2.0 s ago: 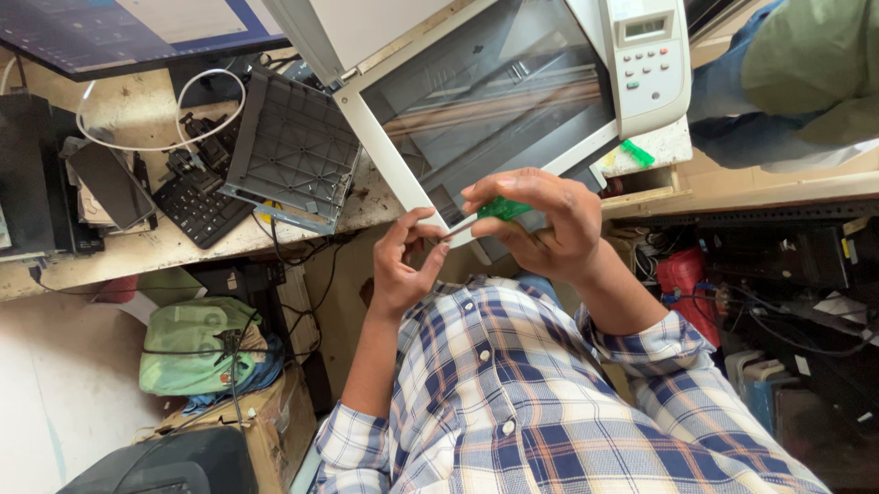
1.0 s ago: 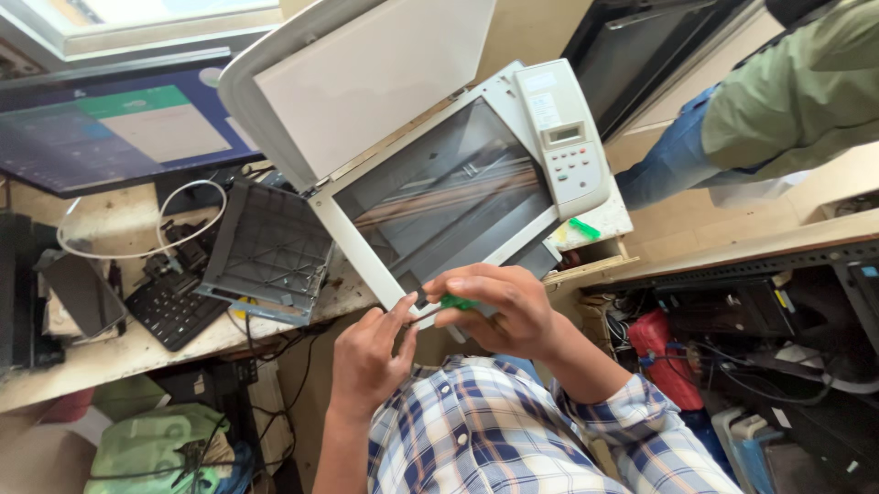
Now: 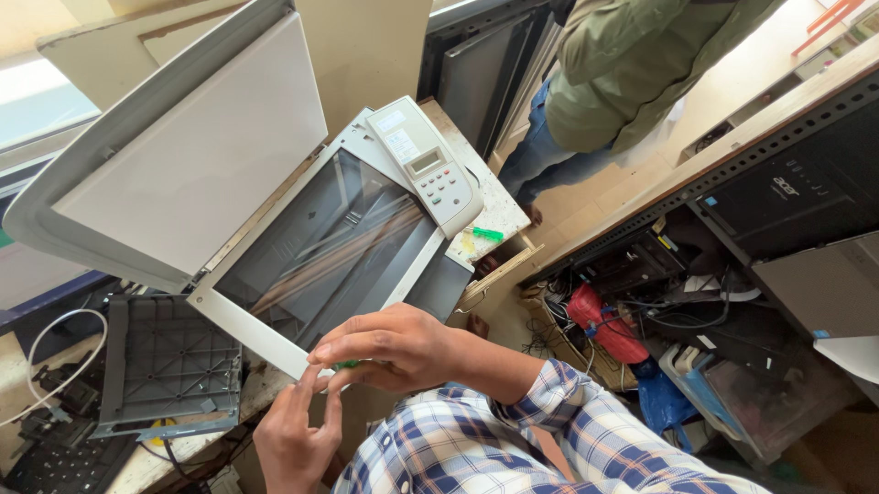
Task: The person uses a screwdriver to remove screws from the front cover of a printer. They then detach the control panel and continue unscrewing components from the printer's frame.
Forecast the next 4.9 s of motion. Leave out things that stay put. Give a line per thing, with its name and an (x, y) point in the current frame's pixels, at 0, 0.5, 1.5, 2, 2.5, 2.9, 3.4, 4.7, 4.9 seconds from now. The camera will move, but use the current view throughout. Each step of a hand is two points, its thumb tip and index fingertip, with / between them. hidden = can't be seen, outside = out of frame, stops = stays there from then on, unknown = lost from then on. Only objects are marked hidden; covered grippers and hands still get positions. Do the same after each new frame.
long screwdriver with green handle: (346, 365) (351, 343) (320, 379) (319, 386) (318, 393) (319, 369) (328, 396) (313, 390) (315, 386)
left hand: (333, 389)/(315, 357) (341, 382)/(322, 348) (338, 389)/(330, 357) (337, 390)/(341, 356) (332, 387)/(331, 358) (333, 385)/(332, 371) (338, 387)/(336, 350) (334, 375)/(338, 365) (334, 376)/(340, 367)
right hand: (340, 389)/(327, 350) (347, 363)/(337, 328) (329, 382)/(303, 372) (311, 457)/(275, 424) (307, 412)/(285, 387) (334, 369)/(311, 353) (328, 435)/(298, 389) (325, 398)/(300, 381) (316, 406)/(286, 396)

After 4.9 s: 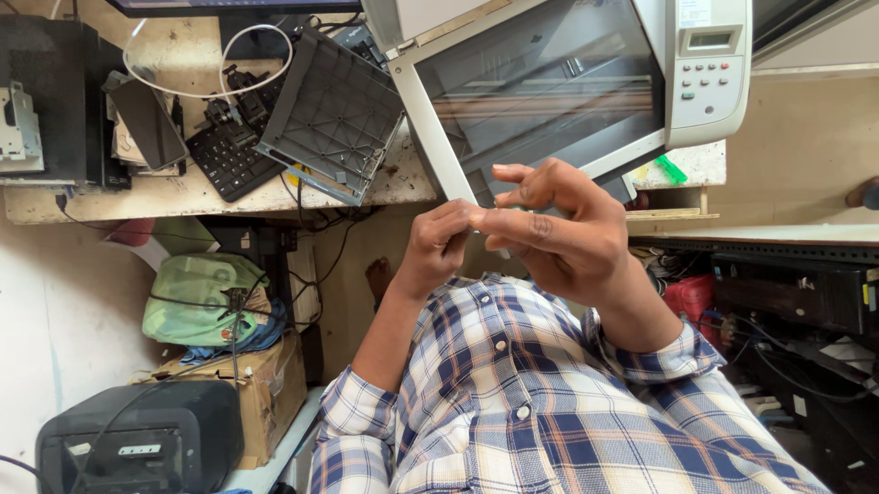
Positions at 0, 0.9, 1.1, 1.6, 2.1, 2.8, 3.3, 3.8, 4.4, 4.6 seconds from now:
long screwdriver with green handle: (495, 223) (501, 211) (513, 213) (518, 198) (501, 210) (484, 216) hidden hidden (445, 242) (467, 244)
left hand: (470, 223)/(484, 219) (475, 218)/(486, 210) (474, 214)/(485, 212) (447, 199)/(466, 196) (439, 206)/(448, 205) (487, 232)/(449, 229) (468, 225)/(474, 223) (472, 228)/(473, 231) stops
right hand: (484, 243)/(476, 217) (503, 221)/(500, 194) (501, 224)/(516, 192) (536, 194)/(520, 164) (494, 236)/(498, 181) (580, 193)/(584, 211) (476, 266)/(481, 257) (509, 302)/(513, 318) (560, 319)/(563, 299) (559, 287)/(549, 303)

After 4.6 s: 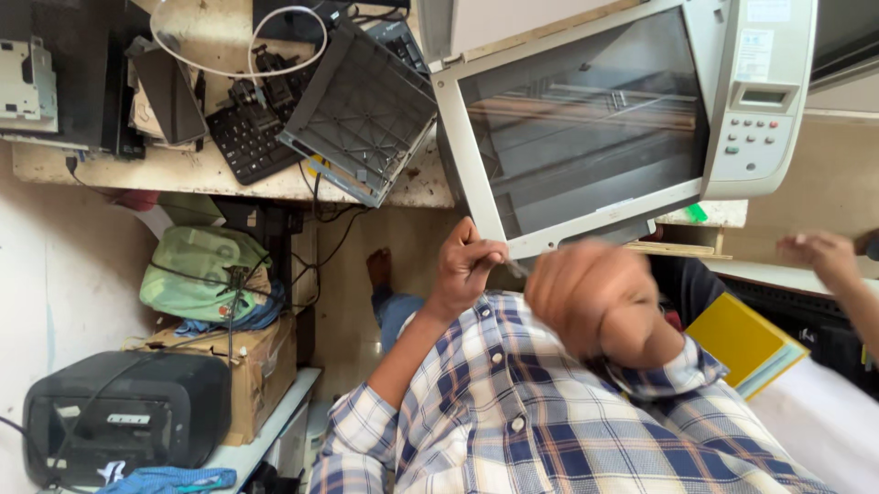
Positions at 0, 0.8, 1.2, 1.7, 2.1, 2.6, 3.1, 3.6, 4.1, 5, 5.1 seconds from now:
long screwdriver with green handle: (521, 272) (523, 266) (583, 251) (571, 253) (539, 253) (567, 274) (552, 267) (552, 278) (595, 220) (565, 275) (568, 259)
left hand: (508, 253)/(508, 253) (490, 241)/(498, 234) (498, 248)/(507, 252) (499, 249)/(509, 251) (516, 257)/(513, 231) (525, 262)/(516, 234) (522, 256)/(511, 233) (524, 263)/(515, 236) (522, 258)/(516, 230) stops
right hand: (620, 333)/(595, 341) (601, 306)/(585, 317) (723, 227)/(658, 270) (696, 231)/(645, 270) (559, 264)/(557, 262) (567, 271)/(565, 255) (563, 257)/(555, 228) (569, 277)/(536, 257) (627, 199)/(617, 167) (556, 267)/(566, 260) (541, 262)/(562, 231)

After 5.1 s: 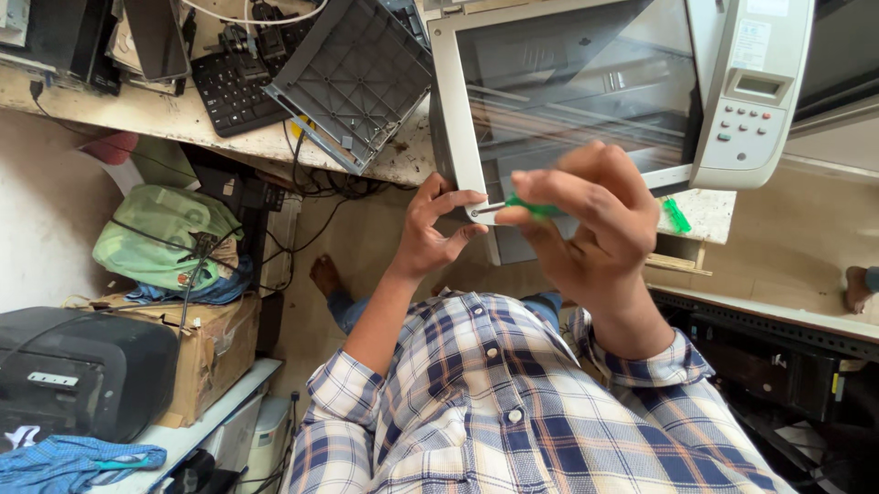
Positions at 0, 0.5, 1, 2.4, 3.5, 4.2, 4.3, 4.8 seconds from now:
long screwdriver with green handle: (519, 204) (518, 215) (502, 213) (501, 194) (545, 205) (749, 216) (751, 226) (748, 238)
left hand: (490, 233)/(481, 198) (492, 219)/(485, 189) (525, 215)/(520, 179) (496, 214)/(516, 191) (491, 208)/(515, 189) (355, 121)/(350, 121) stops
right hand: (493, 208)/(515, 171) (475, 213)/(510, 181) (497, 218)/(508, 179) (500, 201)/(503, 177) (502, 205)/(532, 181) (816, 225)/outside (817, 234)/outside (810, 248)/(878, 251)

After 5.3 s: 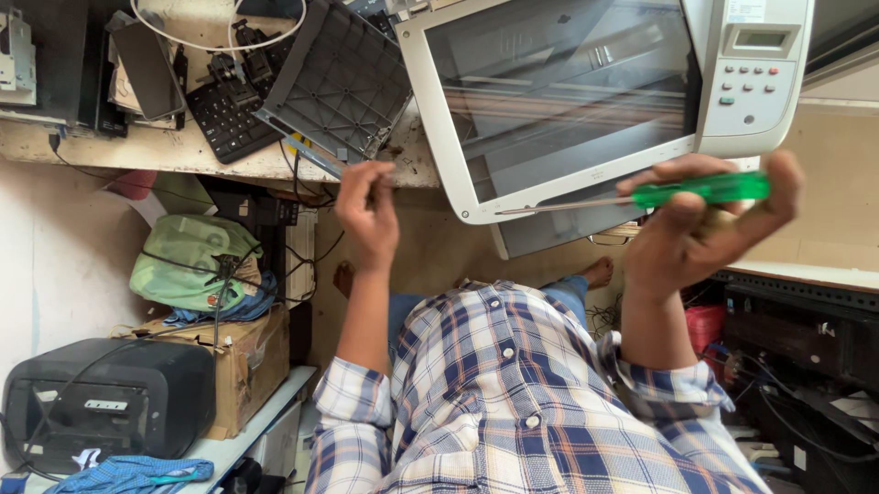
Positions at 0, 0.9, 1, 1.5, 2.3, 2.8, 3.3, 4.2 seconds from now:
long screwdriver with green handle: (643, 198) (516, 207) (499, 201) (452, 193) (434, 225) (448, 204) (481, 200) (462, 200)
left hand: (390, 171)/(395, 168) (444, 210)/(445, 216) (443, 209)/(444, 214) (436, 206)/(442, 213) (433, 207)/(439, 214) (432, 204)/(439, 211) (434, 201)/(434, 207) (442, 205)/(443, 211)
right hand: (689, 197)/(775, 162) (502, 225)/(539, 177) (489, 226)/(517, 162) (446, 170)/(441, 150) (400, 215)/(421, 179) (431, 203)/(443, 151) (537, 159)/(487, 176) (449, 203)/(425, 161)

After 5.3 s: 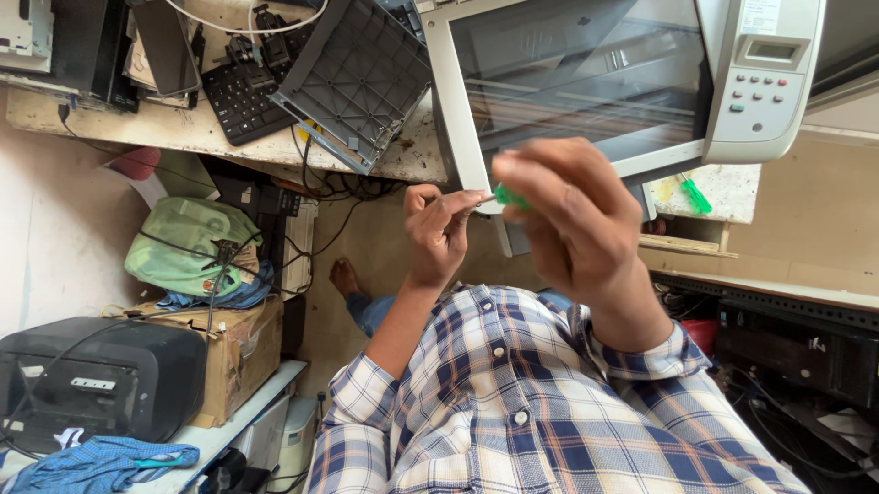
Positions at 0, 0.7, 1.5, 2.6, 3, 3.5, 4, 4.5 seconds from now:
long screwdriver with green handle: (507, 196) (512, 166) (502, 174) (528, 137) (635, 142) (637, 156) (642, 164) (691, 178)
small metal screw: hidden (482, 203) (481, 200) (485, 201) (462, 187) (473, 186) (480, 189) (551, 194)
left hand: (477, 198)/(479, 195) (477, 197)/(480, 196) (476, 196)/(482, 192) (476, 196)/(483, 189) (471, 190)/(462, 183) (474, 196)/(469, 186) (477, 197)/(473, 188) (547, 200)/(553, 171)
right hand: (493, 208)/(505, 178) (494, 187)/(503, 128) (512, 170)/(504, 142) (505, 130)/(513, 84) (687, 126)/(727, 85) (708, 143)/(745, 113) (712, 161)/(755, 126) (746, 186)/(808, 146)

